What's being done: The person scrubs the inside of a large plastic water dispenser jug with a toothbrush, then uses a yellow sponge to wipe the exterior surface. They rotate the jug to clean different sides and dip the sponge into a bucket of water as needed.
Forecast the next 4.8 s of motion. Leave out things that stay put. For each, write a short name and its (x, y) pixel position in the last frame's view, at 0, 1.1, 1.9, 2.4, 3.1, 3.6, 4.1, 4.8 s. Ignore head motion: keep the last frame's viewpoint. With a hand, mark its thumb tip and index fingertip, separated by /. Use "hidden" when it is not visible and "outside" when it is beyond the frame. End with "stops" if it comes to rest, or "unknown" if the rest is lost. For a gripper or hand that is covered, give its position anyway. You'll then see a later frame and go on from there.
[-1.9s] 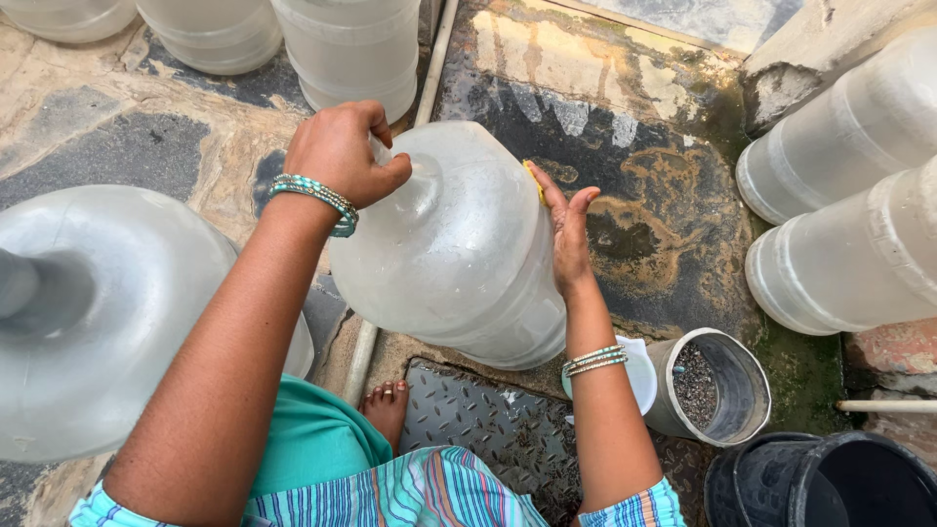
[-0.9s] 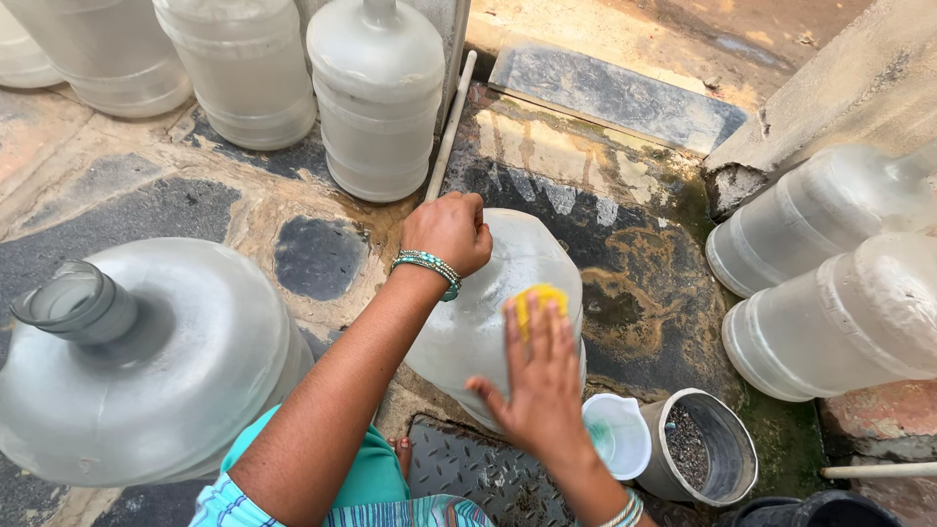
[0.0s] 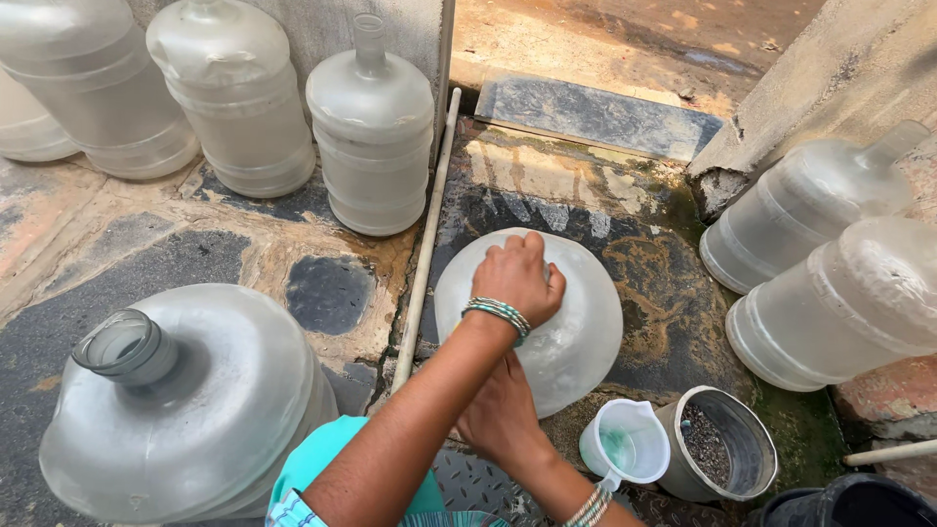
large translucent plastic water jug: (529, 322) (548, 314) (520, 299) (453, 298) (449, 319) (442, 312) stops
yellow sponge: hidden (465, 331) (535, 372) (546, 371) (558, 371) (557, 312) hidden hidden
left hand: (549, 268)/(530, 259) (587, 251)/(573, 242) (501, 230)/(487, 226) (361, 197)/(353, 197) (507, 301)/(491, 274) (510, 316)/(501, 287) (511, 304)/(500, 281) (508, 306)/(496, 280)
right hand: (452, 398)/(456, 350) (445, 393)/(454, 337) (489, 420)/(524, 370) (569, 336)/(566, 347) (524, 375)/(564, 364) (580, 320)/(555, 306) (579, 360)/(535, 357) (561, 355)/(523, 352)

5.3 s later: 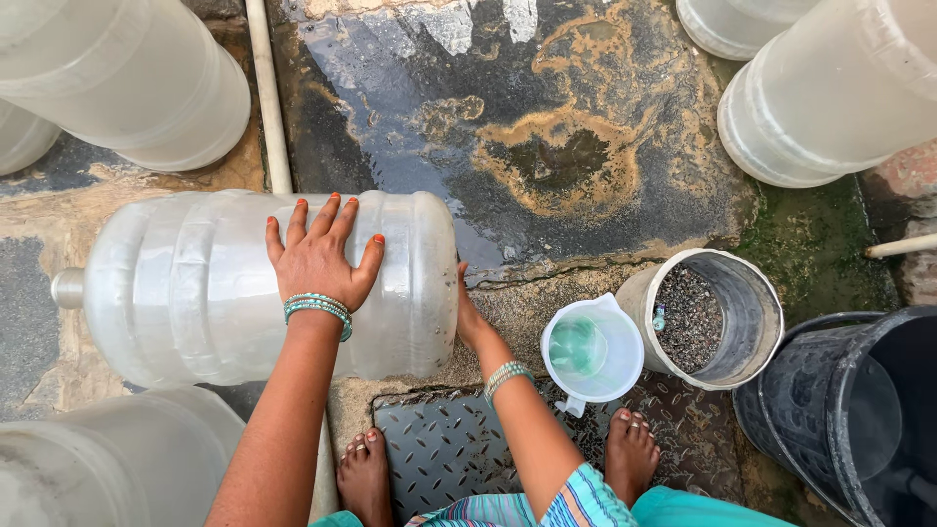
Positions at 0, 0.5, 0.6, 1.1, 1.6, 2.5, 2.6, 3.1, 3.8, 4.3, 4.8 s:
large translucent plastic water jug: (271, 288) (277, 284) (276, 287) (276, 280) (305, 318) (327, 344) (329, 343) (340, 325) (347, 319) (351, 319) (359, 347)
yellow sponge: hidden (438, 200) (439, 211) (428, 235) (439, 261) (302, 370) (435, 316) (279, 291) (372, 335) (298, 346) (213, 360)
left hand: (378, 240)/(351, 202) (381, 227)/(355, 194) (384, 228)/(356, 195) (385, 212)/(361, 186) (404, 280)/(381, 236) (218, 332)/(203, 307) (217, 327)/(203, 302) (212, 330)/(212, 310) (202, 314)/(206, 297) (197, 345)/(134, 323) (225, 325)/(169, 299)
right hand: (462, 262)/(438, 257) (470, 190)/(444, 178) (451, 221)/(449, 189) (415, 288)/(410, 247) (423, 305)/(423, 255) (296, 434)/(282, 362) (392, 356)/(426, 280) (260, 357)/(274, 270) (346, 389)/(362, 326) (471, 240)/(520, 250) (197, 460)/(217, 347)

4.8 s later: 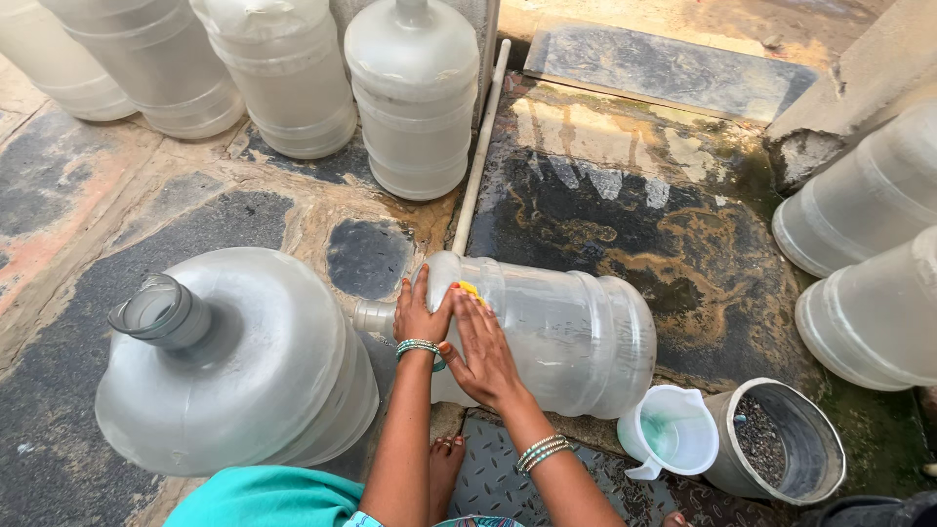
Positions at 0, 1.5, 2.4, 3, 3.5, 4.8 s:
yellow sponge: (467, 291) (655, 341) (583, 343) (661, 367) (655, 324) (587, 415)
left hand: (459, 282)/(423, 257) (463, 299)/(435, 253) (463, 278)/(442, 249) (425, 271)/(407, 257) (471, 292)/(417, 263) (455, 286)/(402, 267)
right hand: (441, 342)/(457, 290) (640, 319)/(652, 344) (529, 357)/(584, 328) (631, 353)/(654, 352) (619, 313)/(664, 320) (543, 436)/(586, 404)

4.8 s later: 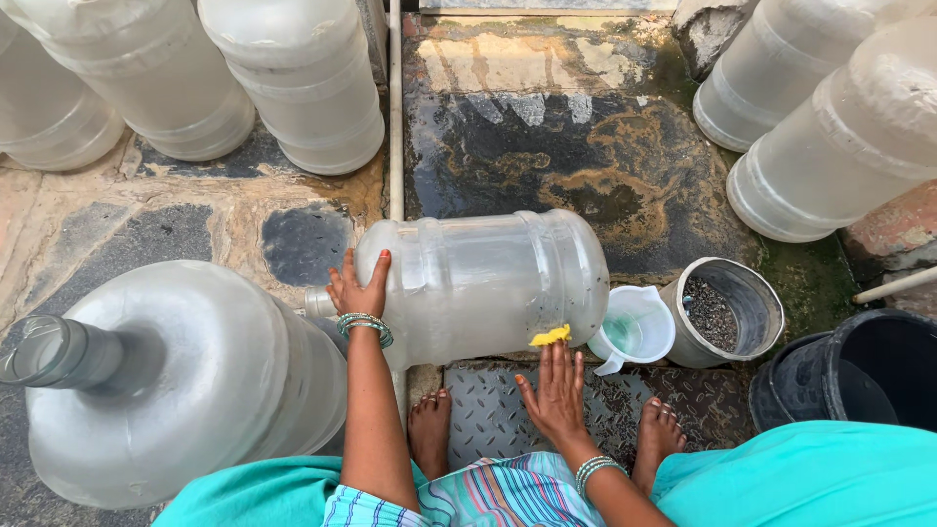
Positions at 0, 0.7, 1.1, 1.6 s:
large translucent plastic water jug: (476, 287) (478, 260) (498, 165) (706, 3)
yellow sponge: (550, 337) (568, 375) stops
left hand: (393, 249)/(336, 244) (341, 193)/(315, 208) outside (335, 101)/(394, 117)
right hand: (512, 367)/(545, 326) (612, 235)/(594, 245) (682, 163)/(624, 170) outside

